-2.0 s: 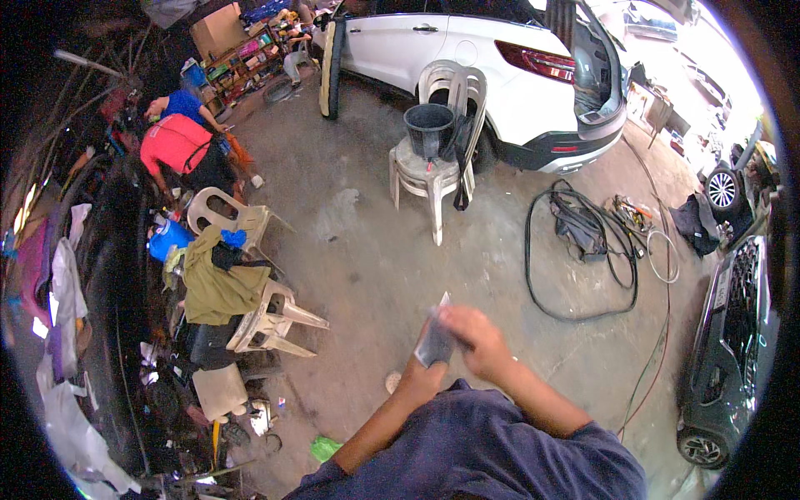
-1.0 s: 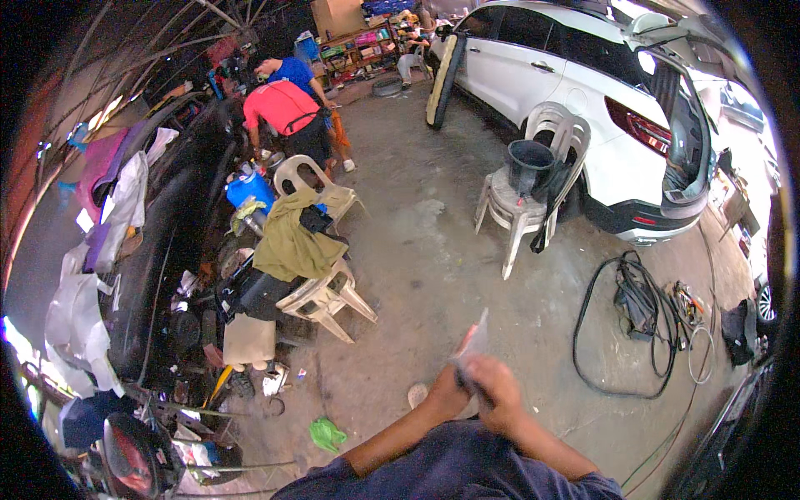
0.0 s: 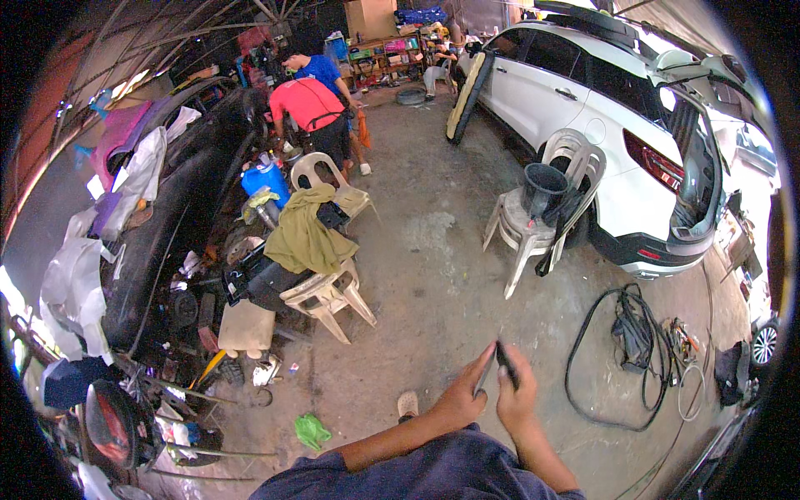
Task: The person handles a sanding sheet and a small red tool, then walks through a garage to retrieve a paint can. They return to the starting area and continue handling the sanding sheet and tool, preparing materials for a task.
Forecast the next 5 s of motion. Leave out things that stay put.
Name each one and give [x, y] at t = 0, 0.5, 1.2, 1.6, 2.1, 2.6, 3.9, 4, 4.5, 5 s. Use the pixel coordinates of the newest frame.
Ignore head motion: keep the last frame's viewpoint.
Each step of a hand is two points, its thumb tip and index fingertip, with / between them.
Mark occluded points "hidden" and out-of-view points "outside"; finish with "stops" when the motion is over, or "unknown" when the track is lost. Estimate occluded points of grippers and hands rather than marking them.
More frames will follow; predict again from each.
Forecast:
dark mottled sanding sheet: [506, 364] [491, 371] [506, 363] [472, 393] [525, 374] [501, 377] [512, 373] [540, 349] [533, 344] [521, 389]
light grey sanding sheet: [484, 371] [482, 367] [484, 373] [476, 351] [484, 369] [490, 375] [478, 367] [478, 372] [500, 382] [508, 350]
left hand: [483, 388]/[489, 341] [482, 388]/[485, 342] [482, 390]/[487, 342] [484, 383]/[482, 337] [479, 360]/[471, 338] [490, 399]/[497, 353] [448, 395]/[482, 363] [452, 399]/[482, 366] [499, 389]/[501, 372] [493, 385]/[497, 369]
right hand: [496, 380]/[498, 355] [490, 383]/[489, 364] [495, 377]/[498, 355] [486, 391]/[484, 367] [526, 386]/[529, 363] [500, 388]/[504, 364] [517, 398]/[514, 370] [537, 372]/[543, 349] [542, 332]/[556, 316] [536, 370]/[526, 365]

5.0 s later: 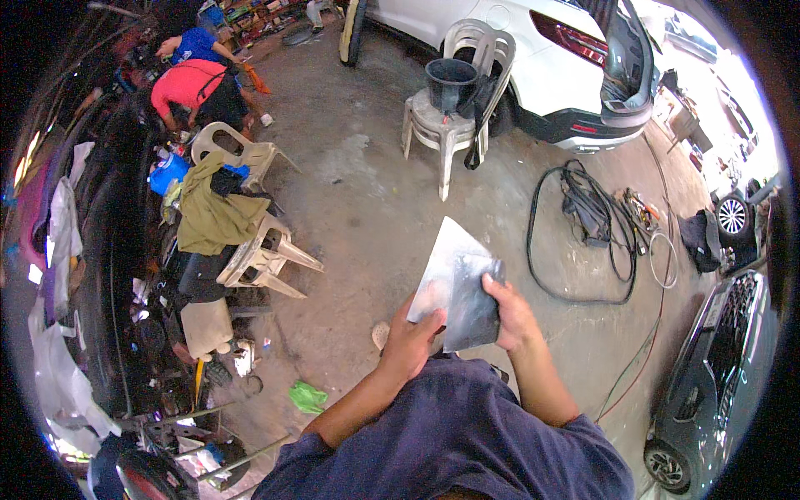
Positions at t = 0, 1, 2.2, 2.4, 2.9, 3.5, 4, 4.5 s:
dark mottled sanding sheet: [474, 302] [484, 317] [432, 300] [435, 283] [426, 284] [421, 298] [426, 292] [443, 316]
light grey sanding sheet: [444, 262] [448, 297] [527, 261] [418, 352] [413, 346] [484, 274] [416, 355] [469, 272]
left hand: [437, 308]/[438, 287] [432, 314]/[433, 319] [436, 329]/[431, 280] [436, 317]/[428, 268] [430, 314]/[423, 272] [414, 305]/[403, 285] [446, 318]/[434, 277] [445, 339]/[439, 293]
right hand: [483, 277]/[471, 273] [493, 294]/[483, 292] [519, 280]/[522, 261] [443, 342]/[437, 312] [434, 332]/[427, 300] [477, 290]/[465, 274] [434, 349]/[422, 321] [469, 285]/[466, 263]

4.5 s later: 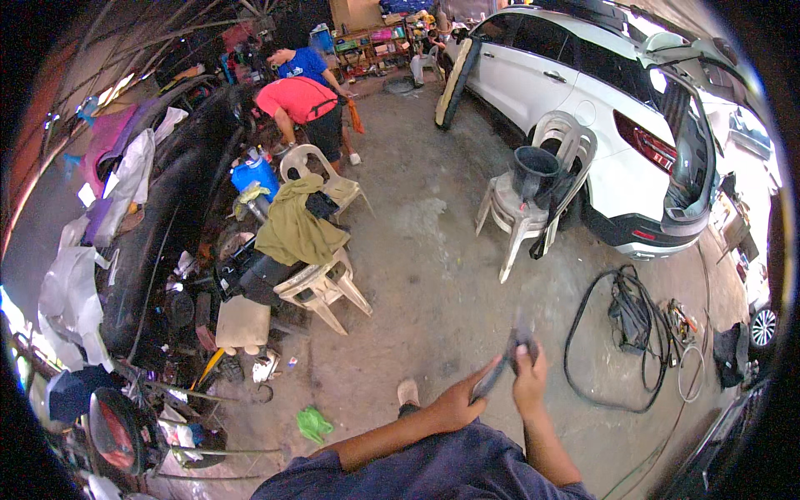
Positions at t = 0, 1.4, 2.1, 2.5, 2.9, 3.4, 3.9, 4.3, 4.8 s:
dark mottled sanding sheet: [490, 377] [496, 328] [463, 362] [393, 342] [374, 332] [364, 329] [372, 317] [369, 320] [398, 318]
light grey sanding sheet: [521, 345] [513, 368] [492, 371] [419, 351] [393, 347] [380, 343] [387, 339] [364, 291] [332, 340]
left hand: [486, 397]/[492, 357] [484, 356]/[490, 349] [448, 376]/[441, 385] [351, 328]/[357, 318] [344, 429]/[347, 421] [330, 428]/[334, 424] [341, 414]/[347, 411] [344, 371]/[362, 354] [327, 350]/[342, 329]
right hand: [519, 356]/[521, 338] [527, 354]/[520, 343] [501, 362]/[500, 352] [422, 341]/[427, 336] [399, 336]/[406, 334] [386, 333]/[392, 333] [401, 331]/[401, 327] [380, 321]/[378, 308] [392, 326]/[401, 316]

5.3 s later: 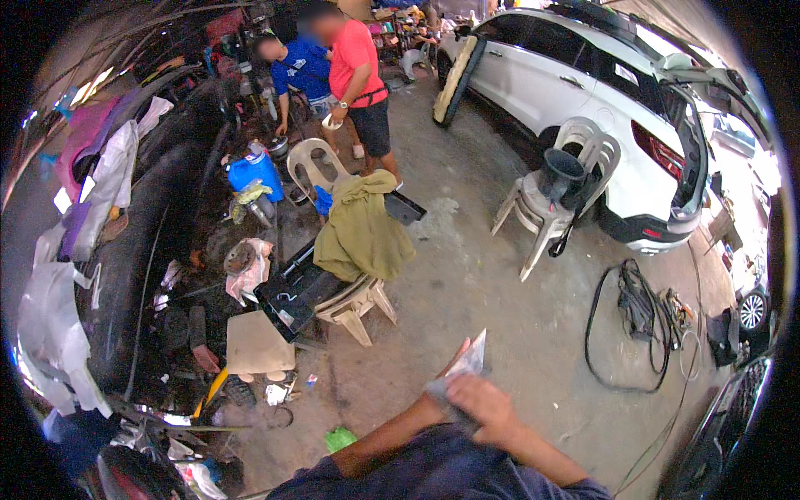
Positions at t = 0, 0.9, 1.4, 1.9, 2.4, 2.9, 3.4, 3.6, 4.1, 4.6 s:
dark mottled sanding sheet: [450, 400] [517, 342] [449, 424] [515, 351] [522, 376] [495, 384] [501, 377] [511, 377] [515, 389] [537, 378]
light grey sanding sheet: [469, 357] [464, 382] [472, 364] [478, 393] [457, 389] [463, 366] [498, 332] [494, 349] [480, 370] [523, 364]
left hand: [473, 385]/[467, 342] [456, 386]/[449, 364] [477, 391]/[477, 358] [481, 405]/[484, 375] [443, 373]/[450, 369] [464, 379]/[466, 363] [464, 380]/[472, 360] [473, 397]/[477, 392] [453, 375]/[452, 379] [434, 400]/[434, 395]
right hand: [469, 400]/[462, 376] [513, 359]/[512, 339] [466, 432]/[458, 401] [508, 369]/[513, 345] [520, 393]/[525, 369] [508, 371]/[528, 344] [519, 363]/[501, 354] [528, 364]/[518, 354] [519, 380]/[512, 377] [541, 375]/[540, 380]

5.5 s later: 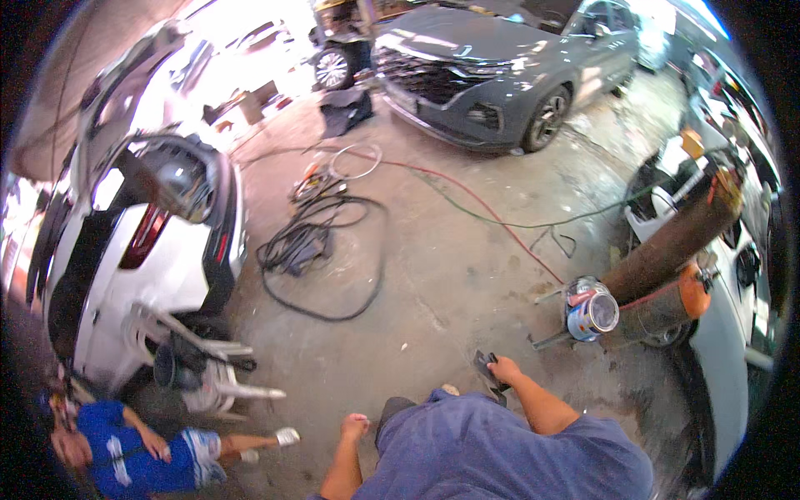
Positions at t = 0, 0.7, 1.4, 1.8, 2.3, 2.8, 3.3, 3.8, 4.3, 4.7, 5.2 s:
dark mottled sanding sheet: [490, 374] [514, 332] [508, 301] [521, 236] [554, 164] [531, 123] [547, 145] [572, 180] [585, 230] [584, 205] [588, 205]
light grey sanding sheet: [482, 365] hidden hidden hidden [561, 154] [542, 120] [571, 152] [594, 199] [569, 161] [607, 190] [602, 225]
left hand: [370, 421]/[369, 421] [376, 333]/[374, 334] [422, 232]/[419, 237] [451, 193]/[447, 197] [527, 145]/[535, 151] [539, 117]/[536, 119] [526, 131]/[542, 146] [556, 176]/[566, 191] [555, 211]/[567, 224] [570, 202]/[587, 212] [590, 195]/[598, 207]
right hand: [488, 367]/[494, 366] [514, 332]/[521, 335] [507, 296]/[510, 306] [518, 233]/[520, 238] [556, 161]/[558, 165] [535, 119]/[539, 125] [546, 148]/[554, 153] [571, 180]/[580, 187] [562, 175]/[584, 164] [577, 182]/[597, 177] [594, 217]/[602, 224]

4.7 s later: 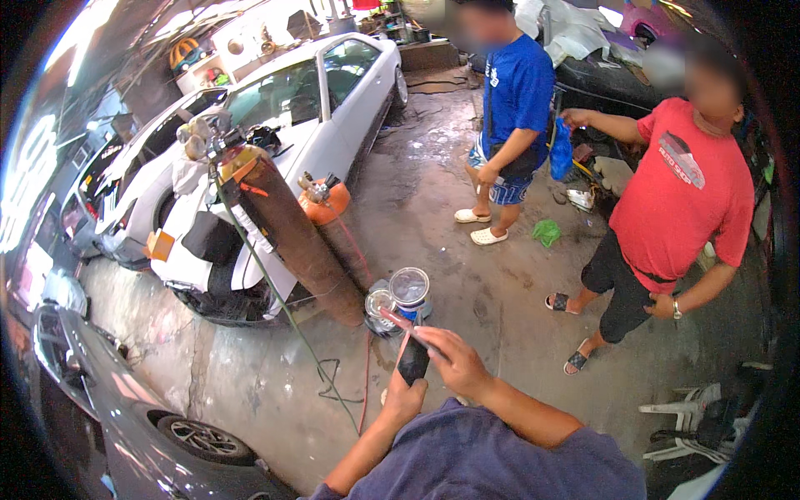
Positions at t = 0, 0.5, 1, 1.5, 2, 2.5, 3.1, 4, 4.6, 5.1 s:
dark mottled sanding sheet: [412, 357] [417, 352] [426, 337] [434, 374] [413, 365] [436, 329] [456, 265] [430, 215] [399, 211] [428, 294]
light grey sanding sheet: [412, 332] [458, 315] [415, 382] [451, 309] [480, 315] [461, 341] [479, 279] [453, 225] [427, 213] [436, 291]
left hand: [423, 375]/[419, 349] [406, 356]/[401, 341] [435, 375]/[430, 341] [427, 382]/[429, 363] [401, 360]/[409, 355] [438, 334]/[434, 320] [448, 299]/[448, 300] [395, 312]/[398, 311] [446, 382]/[454, 388] [452, 347]/[446, 356]
right hand: [423, 376]/[409, 352] [462, 328]/[447, 318] [426, 379]/[414, 352] [454, 320]/[446, 303] [487, 320]/[483, 300] [467, 320]/[478, 297] [486, 265]/[480, 264] [452, 214]/[451, 214] [426, 203]/[420, 206] [445, 281]/[436, 284]

